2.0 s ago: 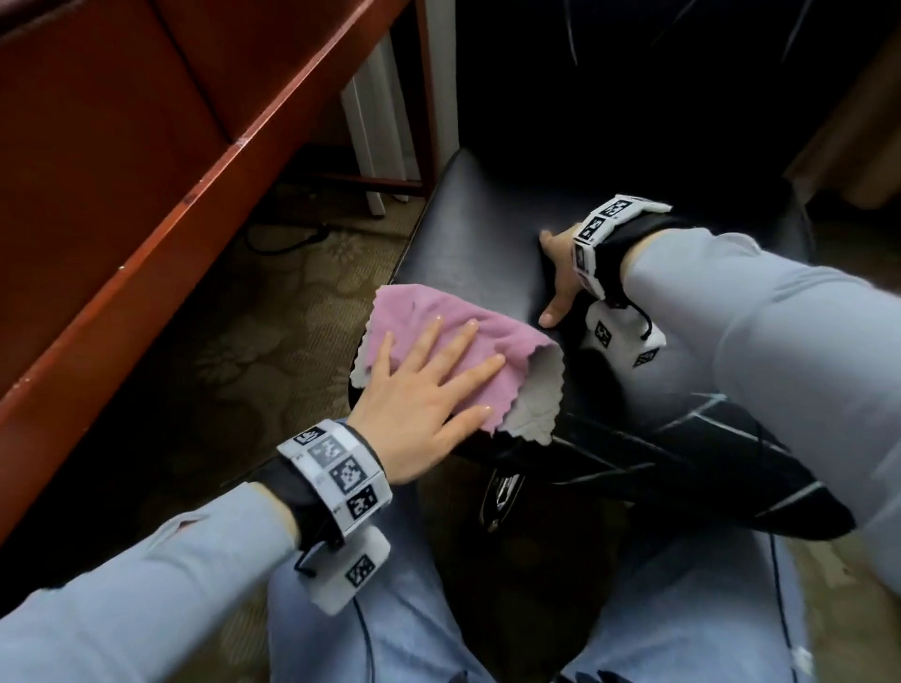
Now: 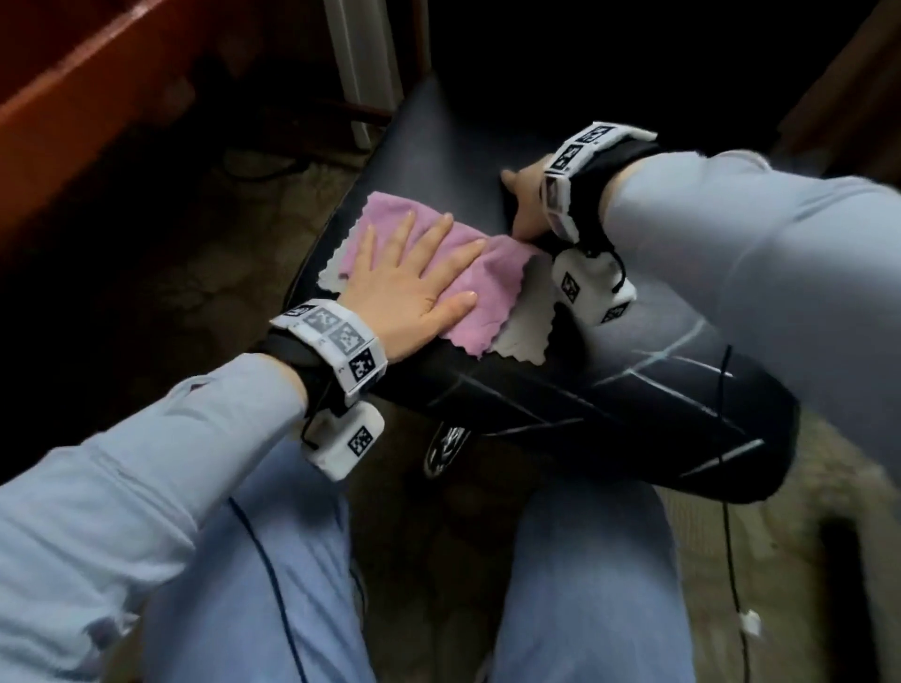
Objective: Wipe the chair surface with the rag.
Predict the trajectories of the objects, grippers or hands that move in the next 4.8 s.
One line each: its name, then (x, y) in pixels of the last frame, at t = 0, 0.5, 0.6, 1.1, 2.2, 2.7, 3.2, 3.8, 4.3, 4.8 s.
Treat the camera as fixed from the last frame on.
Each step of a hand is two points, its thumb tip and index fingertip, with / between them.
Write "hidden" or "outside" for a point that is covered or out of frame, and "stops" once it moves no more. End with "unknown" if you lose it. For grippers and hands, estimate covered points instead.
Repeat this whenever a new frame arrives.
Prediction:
pink and grey cleaning rag: (439, 275) (452, 299) (456, 296) (488, 344) (649, 362) (673, 359) (708, 351) (633, 285) (660, 303) (684, 361)
black leather swivel chair: (556, 260) (556, 260) (556, 260) (535, 246) (551, 250) (549, 247) (557, 251) (554, 244) (558, 238) (557, 245)
left hand: (471, 294)/(479, 241) (483, 326)/(488, 263) (487, 323)/(492, 262) (522, 376)/(523, 302) (687, 394)/(683, 323) (704, 383)/(714, 327) (745, 380)/(759, 331) (644, 312)/(650, 271) (680, 324)/(690, 277) (717, 388)/(732, 333)

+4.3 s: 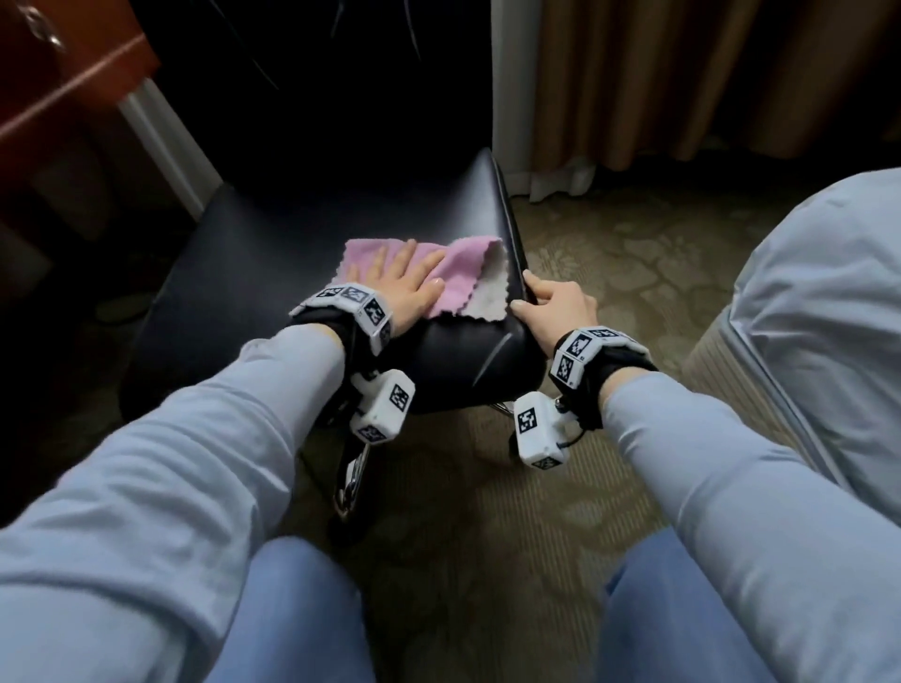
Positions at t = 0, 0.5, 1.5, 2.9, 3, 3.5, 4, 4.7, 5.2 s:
pink and grey cleaning rag: (424, 275) (443, 304) (386, 349) (303, 383) (340, 372) (194, 402) (265, 387) (214, 326) (331, 323)
black leather swivel chair: (352, 260) (353, 268) (351, 278) (337, 289) (339, 289) (333, 299) (334, 295) (335, 285) (344, 271)
left hand: (438, 282)/(439, 251) (468, 313)/(469, 274) (407, 359)/(399, 314) (341, 407)/(309, 346) (395, 406)/(365, 341) (237, 427)/(202, 369) (302, 420)/(290, 355) (239, 339)/(224, 305) (353, 338)/(347, 293)
right hand: (514, 298)/(523, 272) (525, 313)/(514, 299) (515, 302)/(527, 272) (379, 328)/(411, 307) (385, 324)/(414, 307) (382, 326)/(410, 313) (408, 323)/(407, 312) (480, 279)/(456, 267) (499, 292)/(498, 270)

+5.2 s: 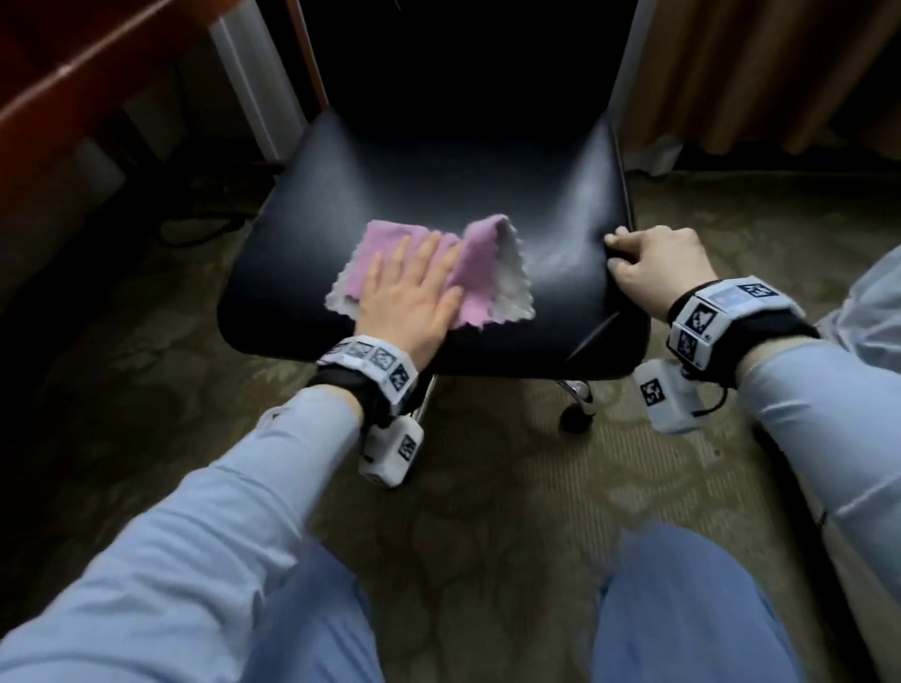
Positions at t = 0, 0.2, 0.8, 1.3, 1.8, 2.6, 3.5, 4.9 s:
pink and grey cleaning rag: (434, 270) (417, 265) (447, 311) (455, 294) (407, 287) (445, 315) (517, 266) (592, 230)
black leather swivel chair: (450, 218) (448, 222) (459, 231) (451, 228) (435, 230) (452, 219) (437, 216) (436, 215)
left hand: (456, 288)/(452, 241) (442, 275)/(427, 234) (489, 327)/(458, 285) (488, 311)/(459, 268) (439, 299)/(409, 256) (478, 360)/(483, 287) (398, 287)/(367, 252) (406, 291)/(375, 259)
right hand: (612, 261)/(609, 238) (598, 274)/(594, 249) (609, 287)/(579, 261) (600, 289)/(570, 271) (595, 290)/(575, 251) (533, 350)/(521, 335) (476, 296)/(483, 260) (555, 238)/(559, 209)

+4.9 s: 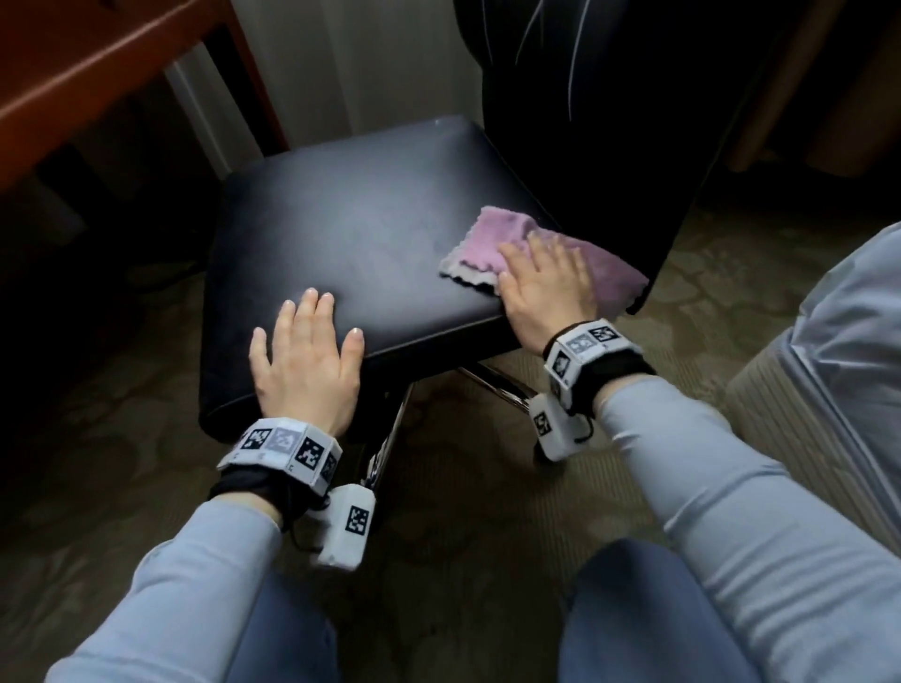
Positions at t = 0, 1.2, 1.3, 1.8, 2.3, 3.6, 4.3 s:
pink and grey cleaning rag: (542, 262) (497, 220) (516, 212) (505, 243) (485, 262) (483, 285) (514, 271)
black leather swivel chair: (383, 253) (368, 251) (369, 255) (346, 254) (362, 257) (380, 262) (386, 275)
left hand: (352, 332)/(324, 300) (387, 352)/(360, 316) (386, 352)/(358, 317) (322, 347)/(308, 307) (338, 366)/(323, 319) (429, 378)/(391, 336) (340, 377)/(325, 321)
right hand: (505, 272)/(510, 243) (472, 253)/(472, 219) (489, 239)/(503, 207) (465, 261)/(461, 234) (448, 284)/(447, 250) (447, 319)/(441, 275) (468, 299)/(461, 259)

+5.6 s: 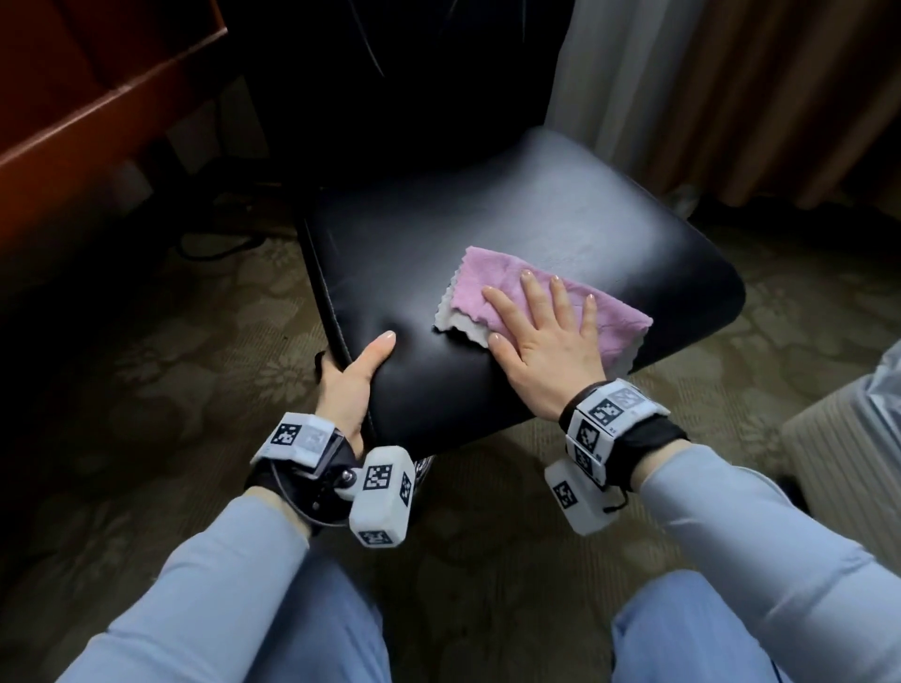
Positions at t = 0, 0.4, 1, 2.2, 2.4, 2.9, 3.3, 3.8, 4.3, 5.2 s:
pink and grey cleaning rag: (542, 308) (567, 304) (650, 268) (655, 291) (610, 284) (571, 260) (572, 256) (678, 271) (658, 268) (587, 251)
black leather swivel chair: (500, 260) (503, 260) (529, 234) (542, 223) (535, 225) (545, 223) (550, 225) (539, 223) (541, 228) (555, 228)
left hand: (395, 339)/(359, 338) (431, 349)/(378, 346) (577, 334)/(483, 369) (555, 304)/(554, 330) (458, 300)/(458, 321) (415, 294)/(428, 317) (418, 293)/(427, 321) (455, 325)/(451, 272) (465, 329)/(458, 293) (469, 293)/(462, 300)
right hand: (493, 333)/(492, 286) (520, 334)/(514, 290) (630, 300)/(614, 264) (598, 317)/(586, 276) (566, 312)/(547, 274) (520, 276)/(509, 254) (525, 273)/(511, 249) (622, 278)/(619, 250) (607, 276)/(604, 249) (540, 264)/(542, 234)

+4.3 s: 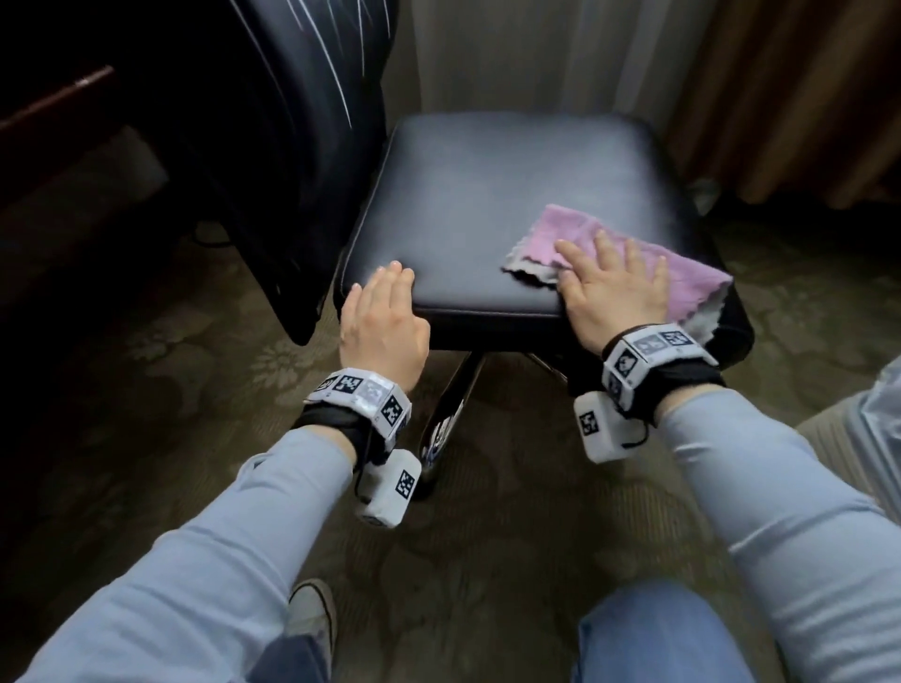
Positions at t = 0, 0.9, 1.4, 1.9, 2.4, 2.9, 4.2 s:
pink and grey cleaning rag: (619, 268) (548, 248) (552, 212) (408, 142) (350, 5) outside outside
black leather swivel chair: (524, 223) (538, 223) (538, 223) (538, 223) (538, 188) (513, 178) (526, 195)
left hand: (410, 324)/(412, 288) (413, 288)/(411, 294) (422, 270)/(413, 283) (366, 146)/(364, 180) (278, 4)/(216, 130) outside/(75, 18) outside/(51, 0)
right hand: (564, 275)/(567, 246) (499, 260)/(507, 229) (526, 243)/(517, 198) (431, 139)/(411, 125) outside/(348, 14) (343, 24)/outside outside

